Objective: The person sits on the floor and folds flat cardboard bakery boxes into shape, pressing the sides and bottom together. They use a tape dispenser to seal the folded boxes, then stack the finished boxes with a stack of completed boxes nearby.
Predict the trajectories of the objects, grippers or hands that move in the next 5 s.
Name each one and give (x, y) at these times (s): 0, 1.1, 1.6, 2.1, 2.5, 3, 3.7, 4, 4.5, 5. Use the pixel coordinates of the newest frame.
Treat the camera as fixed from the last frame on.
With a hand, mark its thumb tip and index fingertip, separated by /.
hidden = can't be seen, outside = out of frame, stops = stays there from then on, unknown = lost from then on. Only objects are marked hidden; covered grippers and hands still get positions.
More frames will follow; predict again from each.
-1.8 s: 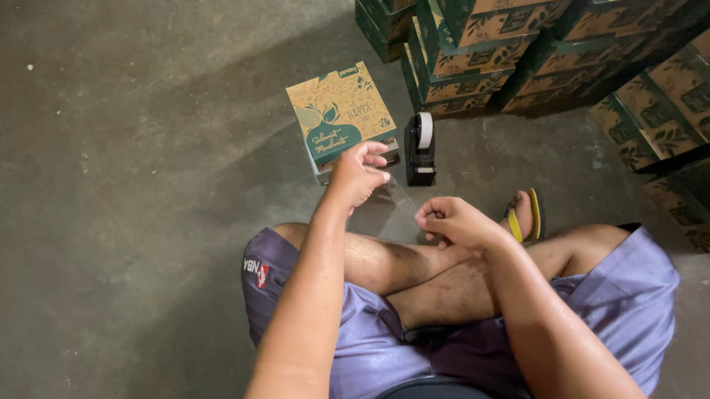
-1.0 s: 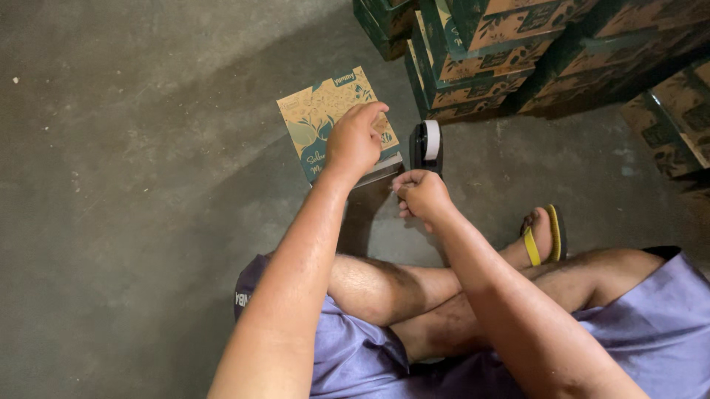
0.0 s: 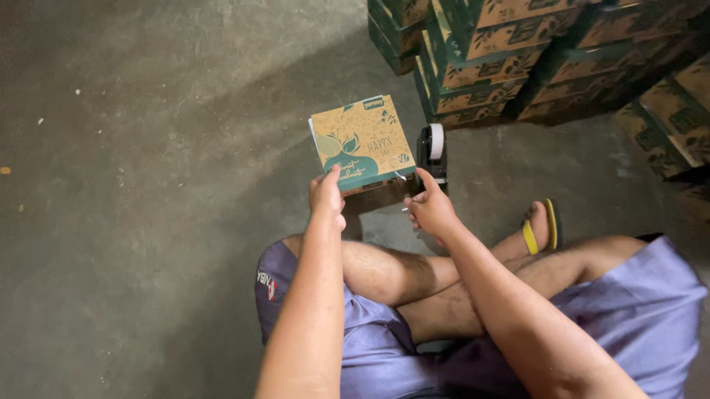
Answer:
brown and green bakery box: (362, 144) (366, 158) (364, 158) (362, 155) (360, 152) (342, 136) (346, 126) stops
strip of clear tape: (402, 186) (407, 172) (406, 170) hidden hidden hidden hidden hidden hidden hidden
left hand: (338, 160)/(333, 170) (326, 164)/(337, 168) (328, 162)/(341, 170) (327, 162)/(339, 168) (327, 161)/(340, 167) (321, 155)/(326, 153) (418, 188)/(415, 168) (432, 193)/(438, 170) (433, 191)/(435, 166) (448, 194)/(433, 170)
right hand: (405, 202)/(416, 171) (402, 187)/(409, 172) (404, 184)/(411, 161) (421, 188)/(419, 181) (406, 171)/(399, 170) (429, 161)/(437, 149) (438, 162)/(435, 175) (441, 170)/(440, 183) (451, 232)/(451, 244) (442, 232)/(445, 241)

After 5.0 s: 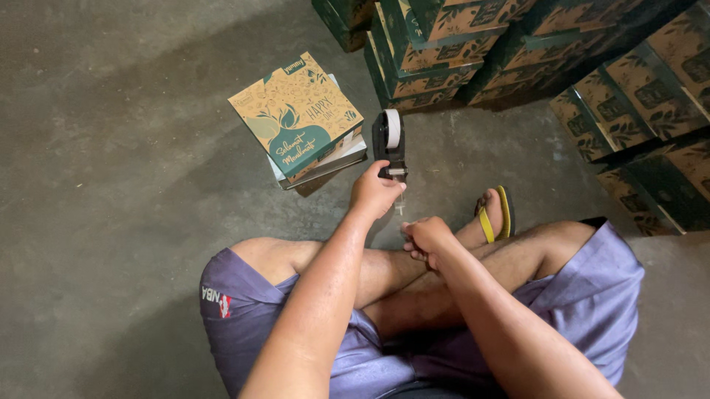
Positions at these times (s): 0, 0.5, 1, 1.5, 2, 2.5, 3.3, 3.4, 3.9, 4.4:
brown and green bakery box: (295, 116) (295, 116) (295, 116) (297, 109) (301, 112) (303, 115) (319, 135) stops
strip of clear tape: (401, 206) (389, 214) (322, 184) (312, 179) (315, 175) (316, 176) (313, 174) (314, 174) hidden hidden
left hand: (406, 184)/(389, 159) (387, 184)/(367, 153) (309, 154)/(310, 152) (297, 149)/(290, 144) (297, 147)/(249, 141) (286, 134)/(256, 138) (281, 142)/(297, 158) (281, 142)/(295, 156) stops
right hand: (400, 222)/(403, 231) (390, 222)/(392, 228) (339, 202)/(341, 204) (329, 195)/(328, 196) (328, 194)/(327, 195) (325, 188)/(325, 189) (319, 184)/(322, 177) (319, 183)/(323, 178) (330, 195)/(320, 192) (322, 175)/(312, 171)

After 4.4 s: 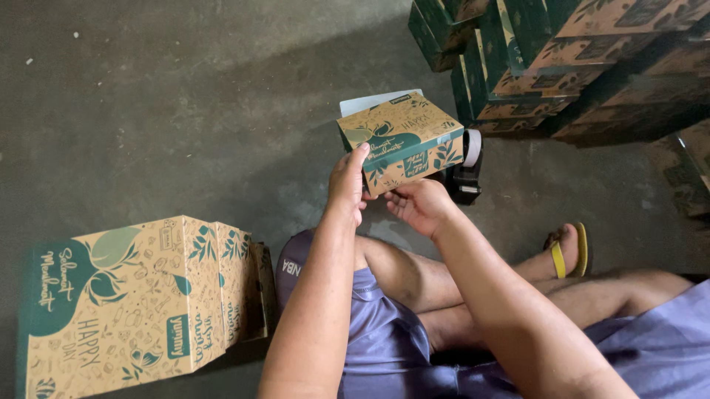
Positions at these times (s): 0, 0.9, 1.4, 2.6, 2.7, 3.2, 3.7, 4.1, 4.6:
brown and green bakery box: (401, 142) (427, 129) (529, 136) (577, 176) (581, 174) (610, 163) stops
left hand: (363, 145)/(373, 156) (412, 169)/(392, 130) (533, 174)/(511, 131) (585, 158)/(569, 158) (582, 158)/(569, 159) (545, 128)/(510, 110) (430, 98)/(387, 83) (315, 114)/(272, 104) (141, 201)/(73, 187)
right hand: (396, 182)/(387, 177) (501, 137)/(485, 134) (609, 158)/(593, 144) (564, 202)/(593, 160) (570, 198)/(603, 159) (582, 140)/(610, 115) (495, 97)/(509, 70) (383, 106)/(395, 70) (240, 191)/(250, 145)

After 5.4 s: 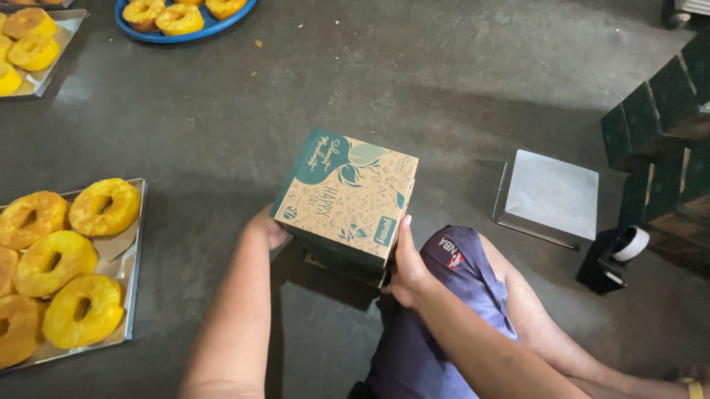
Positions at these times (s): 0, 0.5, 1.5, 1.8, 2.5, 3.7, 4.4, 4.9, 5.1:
brown and green bakery box: (346, 196) (343, 200) (446, 121) (451, 116) (530, 139) (564, 189) stops
small stack of brown and green bakery boxes: (344, 260) (341, 261) (432, 177) (445, 148) stops
left hand: (306, 189)/(316, 188) (307, 206)/(318, 215) (399, 165)/(407, 177) (372, 116)/(365, 112) (496, 150)/(470, 148) (540, 225)/(533, 182) (554, 224)/(544, 173) (639, 216)/(611, 128) (665, 222)/(639, 125)
right hand: (409, 218)/(372, 228) (412, 203)/(368, 215) (535, 116)/(507, 118) (509, 120)/(513, 132) (578, 153)/(569, 133) (578, 222)/(621, 191) (592, 235)/(627, 204) (652, 234)/outside (676, 241)/outside

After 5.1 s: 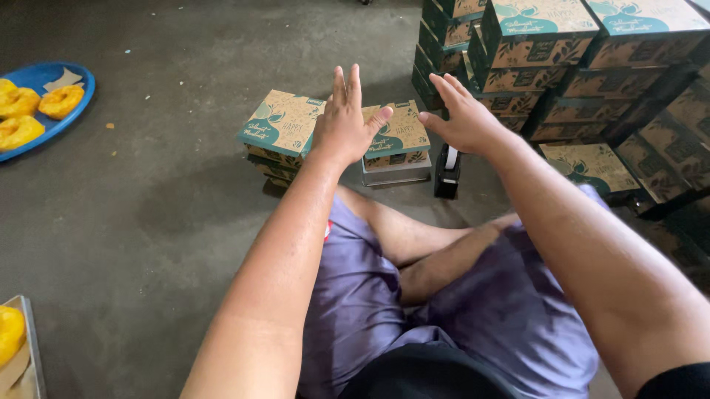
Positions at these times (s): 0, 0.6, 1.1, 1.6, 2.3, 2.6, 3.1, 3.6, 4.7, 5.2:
left hand: (396, 107)/(353, 56) (394, 151)/(377, 114) (386, 164)/(385, 140) (390, 155)/(385, 136) (388, 155)/(390, 141) (383, 155)/(387, 142) (373, 153)/(370, 151) (371, 154)/(370, 154) (446, 191)/(444, 180) (446, 188)/(445, 175)
right hand: (418, 118)/(433, 71) (417, 143)/(422, 110) (407, 161)/(402, 134) (409, 156)/(404, 135) (411, 153)/(403, 138) (422, 153)/(413, 140) (429, 151)/(425, 144) (430, 153)/(429, 145) (450, 163)/(447, 171) (449, 212)/(449, 219)

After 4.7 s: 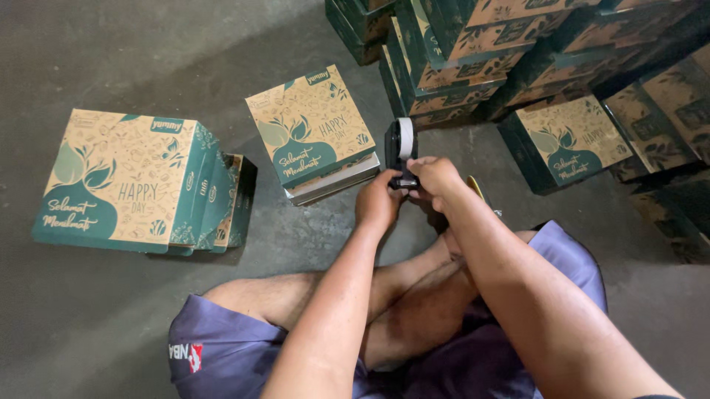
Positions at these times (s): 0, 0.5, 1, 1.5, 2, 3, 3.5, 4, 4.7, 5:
brown and green bakery box: (311, 126) (311, 126) (311, 126) (311, 126) (311, 126) (308, 121) (307, 123) (317, 146) (328, 161) (326, 158)
strip of clear tape: hidden (409, 205) (407, 211) (407, 218) (395, 247) (361, 179) (360, 173) (369, 181) (370, 175) (367, 170)
left hand: (405, 193)/(399, 176) (405, 190)/(400, 171) (414, 194)/(400, 170) (406, 189)/(397, 170) (393, 200)/(376, 172) (355, 150)/(345, 135) (311, 150)/(255, 136) (285, 168)/(293, 183) (281, 163)/(297, 178) (281, 163)/(293, 178)
right hand: (405, 156)/(403, 166) (413, 221)/(414, 229) (405, 219)/(401, 228) (410, 234)/(405, 240) (401, 234)/(397, 243) (371, 202)/(370, 197) (368, 198)/(376, 155) (375, 212)/(378, 171) (374, 195)/(384, 156) (369, 187)/(375, 154)

